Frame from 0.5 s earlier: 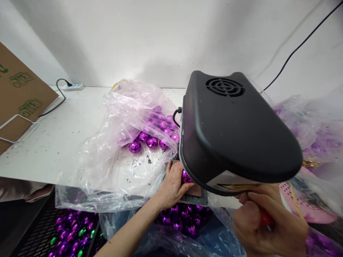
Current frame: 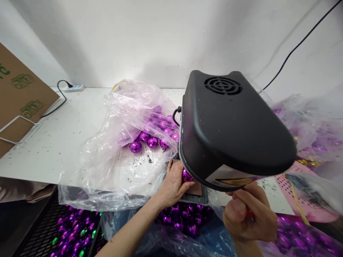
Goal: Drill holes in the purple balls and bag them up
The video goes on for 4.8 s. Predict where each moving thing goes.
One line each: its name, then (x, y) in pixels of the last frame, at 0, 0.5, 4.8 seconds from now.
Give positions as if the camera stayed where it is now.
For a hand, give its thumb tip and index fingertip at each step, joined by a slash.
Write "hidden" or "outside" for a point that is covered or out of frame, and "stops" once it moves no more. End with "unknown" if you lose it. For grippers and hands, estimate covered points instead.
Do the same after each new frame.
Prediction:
red drill press handle: (249, 213) (303, 164) hidden
left hand: (194, 181)/(194, 169) (191, 180)/(191, 167) (134, 149)/(135, 137)
right hand: (229, 192)/(227, 190) (267, 148)/(258, 150) unknown

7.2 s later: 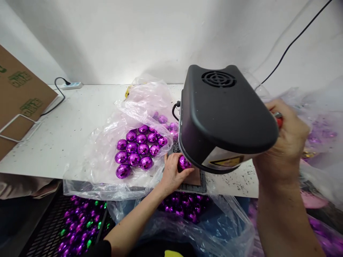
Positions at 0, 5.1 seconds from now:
shiny purple ball: (123, 171) (161, 170)
left hand: (191, 168)/(186, 156) (155, 164)/(166, 165)

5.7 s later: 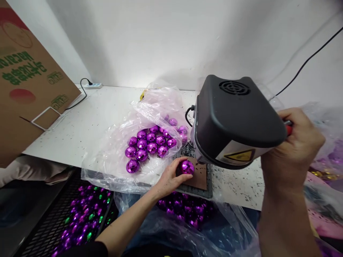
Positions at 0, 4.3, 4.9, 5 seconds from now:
shiny purple ball: (132, 166) (151, 167) (181, 165) (183, 165)
left hand: (192, 175)/(189, 160) (146, 157)/(156, 158) (183, 161)/(184, 160) (186, 164)/(185, 158)

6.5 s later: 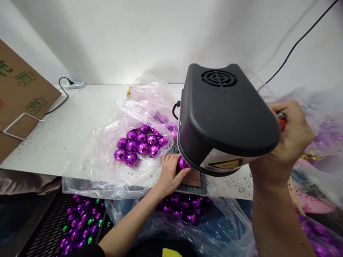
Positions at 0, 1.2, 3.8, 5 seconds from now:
shiny purple ball: (154, 151) (154, 151) (169, 170) (186, 165)
red drill press handle: (281, 121) (255, 199) (281, 121) (282, 122)
left hand: (189, 168)/(187, 158) (194, 173)/(193, 164) (167, 167)/(172, 165) (189, 171)/(187, 159)
right hand: (265, 109)/(256, 119) (232, 182)/(235, 189) (255, 112)/(251, 119) (263, 108)/(254, 122)

